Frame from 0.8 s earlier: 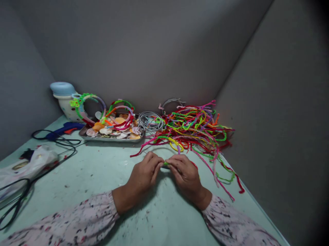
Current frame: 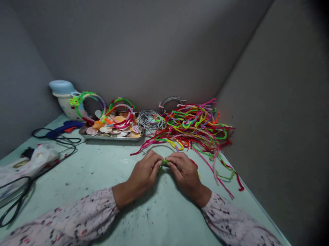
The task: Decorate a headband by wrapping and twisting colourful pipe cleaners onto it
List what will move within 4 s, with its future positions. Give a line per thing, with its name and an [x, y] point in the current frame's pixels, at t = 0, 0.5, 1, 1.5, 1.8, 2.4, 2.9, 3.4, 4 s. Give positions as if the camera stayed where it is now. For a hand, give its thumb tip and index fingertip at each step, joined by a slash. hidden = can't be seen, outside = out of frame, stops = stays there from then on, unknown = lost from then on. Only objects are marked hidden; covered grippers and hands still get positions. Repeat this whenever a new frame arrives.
multicoloured pipe-cleaner-wrapped headband: [168, 141] [166, 148] [164, 149] [164, 149] [164, 148] [166, 148] [167, 149] [166, 148] [171, 152]
left hand: [161, 161]/[165, 165] [159, 163]/[163, 160] [162, 164]/[163, 162] [161, 164]/[163, 163] [161, 164]/[162, 164] [162, 164]/[162, 164] [163, 163]/[159, 167] [162, 163]/[159, 166] [166, 166]/[164, 172]
right hand: [171, 163]/[165, 160] [170, 163]/[165, 160] [169, 164]/[164, 161] [170, 164]/[164, 161] [169, 164]/[164, 161] [169, 165]/[164, 161] [168, 166]/[163, 163] [168, 166]/[164, 161] [171, 170]/[166, 169]

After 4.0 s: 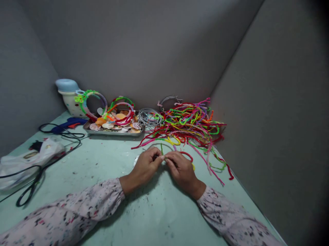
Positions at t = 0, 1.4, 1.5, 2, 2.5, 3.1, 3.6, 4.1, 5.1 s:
multicoloured pipe-cleaner-wrapped headband: [168, 144] [171, 148] [171, 147] [171, 149] [171, 150] [172, 147] [174, 145] [174, 145] [173, 148]
green pipe cleaner: [162, 154] [164, 162] [164, 162] [166, 160] [168, 160] stops
left hand: [164, 156]/[161, 161] [165, 163]/[161, 169] [164, 163]/[161, 168] [165, 160]/[164, 160] [165, 162]/[169, 161] [164, 162]/[168, 160] [165, 161]/[168, 161] [165, 161]/[167, 162] [166, 162]/[168, 164]
right hand: [168, 159]/[163, 158] [169, 168]/[166, 169] [168, 169]/[166, 170] [170, 164]/[168, 164] stops

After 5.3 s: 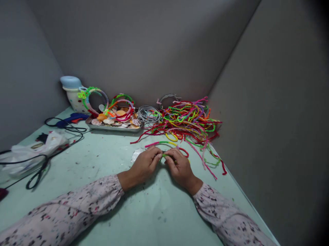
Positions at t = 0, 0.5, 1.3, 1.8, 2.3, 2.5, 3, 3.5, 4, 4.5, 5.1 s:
left hand: [162, 155]/[163, 159] [162, 155]/[160, 161] [161, 153]/[158, 163] [161, 154]/[157, 162] [161, 153]/[157, 162] [161, 152]/[159, 162] [158, 155]/[162, 152] [160, 156]/[161, 154] [160, 156]/[160, 155] stops

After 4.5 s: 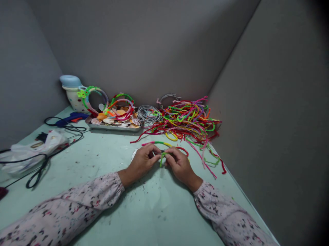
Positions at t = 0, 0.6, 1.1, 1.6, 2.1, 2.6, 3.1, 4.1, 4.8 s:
left hand: [161, 155]/[160, 154] [163, 156]/[160, 156] [163, 156]/[160, 155] [163, 157]/[159, 158] [164, 155]/[159, 159] [163, 153]/[158, 160] [162, 153]/[156, 161] [160, 149]/[159, 154] [161, 155]/[163, 153]

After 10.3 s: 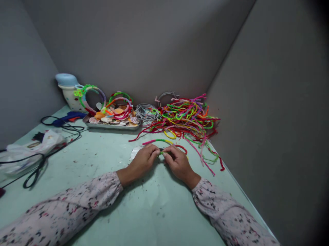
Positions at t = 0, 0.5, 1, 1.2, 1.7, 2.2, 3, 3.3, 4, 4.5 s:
left hand: [159, 151]/[160, 156] [159, 150]/[159, 157] [159, 151]/[155, 158] [159, 151]/[155, 158] [157, 155]/[160, 156] [157, 154]/[163, 153] [158, 153]/[161, 149] [159, 153]/[161, 150] [159, 153]/[160, 152] [160, 154]/[160, 154]

